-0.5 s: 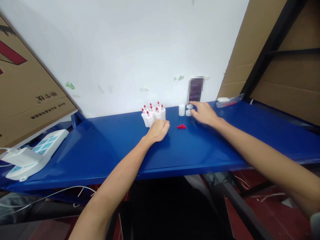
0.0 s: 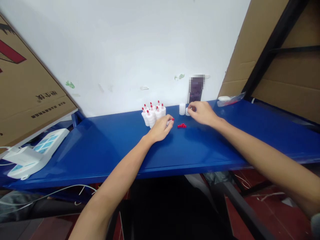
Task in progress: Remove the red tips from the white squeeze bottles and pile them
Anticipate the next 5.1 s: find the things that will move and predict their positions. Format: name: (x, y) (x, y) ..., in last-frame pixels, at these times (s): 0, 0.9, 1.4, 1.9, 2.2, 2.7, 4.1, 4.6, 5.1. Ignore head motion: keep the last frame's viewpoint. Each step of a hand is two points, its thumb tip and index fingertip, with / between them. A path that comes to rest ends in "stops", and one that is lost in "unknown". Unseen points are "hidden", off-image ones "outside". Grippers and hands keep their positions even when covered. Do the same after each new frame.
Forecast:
white nozzle cap: (169, 123) (171, 124) (170, 126) (170, 126) (170, 126) (171, 126) (173, 130) (173, 129) (174, 119)
left hand: (173, 122)/(173, 123) (174, 126)/(177, 124) (174, 127)/(179, 120) (175, 127)/(179, 121) (174, 128)/(179, 121) (174, 128)/(178, 123) (176, 132)/(179, 127) (176, 131)/(180, 123) (177, 124)/(176, 110)
right hand: (188, 110)/(188, 112) (176, 120)/(183, 125) (184, 120)/(194, 123) (186, 122)/(190, 125) (186, 123)/(189, 126) (186, 121)/(186, 123) (183, 121)/(184, 126) (183, 119)/(183, 123) (179, 115)/(180, 119)

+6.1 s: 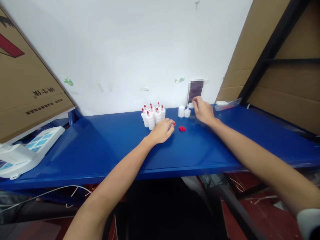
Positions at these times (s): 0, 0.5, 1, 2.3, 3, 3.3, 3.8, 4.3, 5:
small red tip: (174, 124) (175, 123) (175, 121) hidden hidden hidden hidden (186, 125) hidden
left hand: (173, 125)/(175, 127) (174, 124)/(177, 126) (174, 122)/(176, 124) (175, 124)/(174, 128) (179, 122)/(174, 130) (178, 121)/(172, 133) (178, 130)/(170, 137) stops
right hand: (193, 102)/(192, 101) (190, 106)/(187, 105) (190, 108)/(188, 105) (174, 121)/(179, 125) (174, 119)/(179, 125) (183, 115)/(188, 119) (185, 124)/(188, 128) (186, 122)/(187, 124) (183, 124)/(184, 127)

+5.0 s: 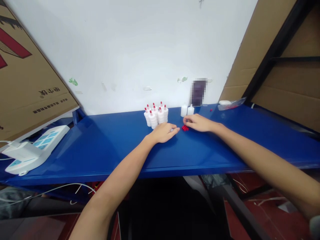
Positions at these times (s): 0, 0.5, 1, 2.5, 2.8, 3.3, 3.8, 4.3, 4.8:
white ribbed squeeze bottle: (154, 121) (154, 121) (154, 121) (154, 122) (155, 122) (156, 123) (157, 124) (158, 124) (160, 125)
white nozzle cap: (172, 130) (172, 130) (173, 129) (192, 102) (192, 104) stops
small red tip: (150, 112) (150, 112) (150, 112) hidden hidden hidden hidden hidden (158, 113)
left hand: (181, 129)/(172, 135) (181, 129)/(172, 135) (178, 129)/(173, 134) (152, 111)/(151, 112) (153, 110)/(152, 112) (155, 111)/(154, 113) (157, 112)/(157, 114) (157, 112)/(156, 115) (159, 116)/(159, 117)
right hand: (186, 124)/(186, 126) (186, 124)/(187, 127) (186, 122)/(186, 125) (196, 110)/(192, 100) (193, 111)/(190, 101) (194, 112)/(189, 103) (195, 109)/(190, 102) (192, 112)/(185, 109) (190, 113)/(184, 112)

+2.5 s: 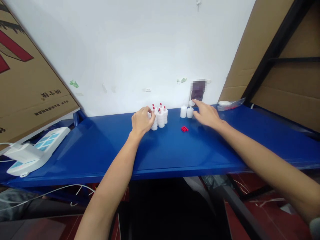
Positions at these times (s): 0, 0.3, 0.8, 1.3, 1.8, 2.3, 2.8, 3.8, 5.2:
white ribbed squeeze bottle: (154, 123) (155, 123) (155, 124) (157, 125) (158, 125) (160, 126) (167, 129) (171, 127) (169, 126)
white nozzle cap: hidden hidden hidden hidden hidden hidden (168, 121) (175, 123) (173, 123)
small red tip: hidden hidden hidden hidden hidden (157, 114) (168, 116) (179, 120) hidden
left hand: (152, 112)/(151, 114) (153, 111)/(152, 113) (154, 112)/(154, 114) (156, 113)/(157, 115) (156, 113)/(156, 116) (159, 117)/(159, 118) (170, 119)/(169, 120) (178, 126)/(181, 121) (177, 126)/(176, 121)
right hand: (195, 111)/(192, 101) (193, 112)/(190, 102) (193, 113)/(189, 104) (194, 110)/(189, 103) (191, 113)/(184, 110) (190, 114)/(184, 113) (186, 117)/(180, 117) (178, 117)/(184, 123) (188, 127)/(188, 127)

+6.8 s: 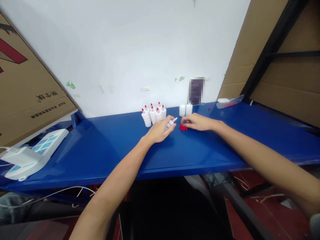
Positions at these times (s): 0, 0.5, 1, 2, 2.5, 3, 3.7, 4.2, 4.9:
white nozzle cap: (171, 122) (172, 123) (174, 120) (195, 114) stops
white nozzle cap: hidden hidden hidden (170, 127) (170, 128) (170, 127) (166, 121) (169, 124) (169, 125)
left hand: (176, 125)/(175, 121) (176, 126)/(176, 122) (176, 128)/(175, 116) (176, 128)/(177, 121) (175, 130)/(175, 125) (175, 130)/(175, 128) (171, 121)/(172, 117) (173, 126)/(174, 123) (174, 127)/(174, 124)
right hand: (185, 126)/(183, 127) (184, 122)/(183, 124) (178, 118)/(178, 121) (193, 107)/(193, 109) (173, 125)/(177, 128) (174, 125)/(179, 128) (186, 110)/(193, 115) (187, 124)/(190, 125) (186, 125)/(187, 127)

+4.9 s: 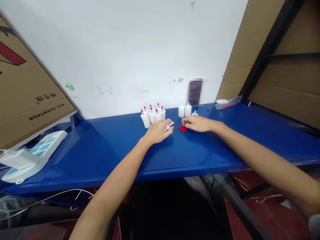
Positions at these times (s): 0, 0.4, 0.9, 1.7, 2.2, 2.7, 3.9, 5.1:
white nozzle cap: (169, 127) (168, 127) (169, 127) (168, 126) (194, 104) (194, 113) stops
small red tip: hidden hidden hidden hidden (167, 123) (165, 119) hidden (184, 125)
left hand: (173, 128)/(173, 125) (173, 128)/(173, 126) (172, 129)/(173, 126) (174, 128)/(173, 119) (172, 124)/(170, 124) (164, 121)/(166, 124) (175, 130)/(174, 128) (173, 129)/(173, 127)
right hand: (185, 126)/(187, 128) (184, 125)/(186, 128) (184, 125)/(186, 129) (179, 126)/(169, 125) (198, 105)/(192, 101) (197, 110)/(194, 109) (173, 125)/(179, 129) (187, 126)/(184, 127)

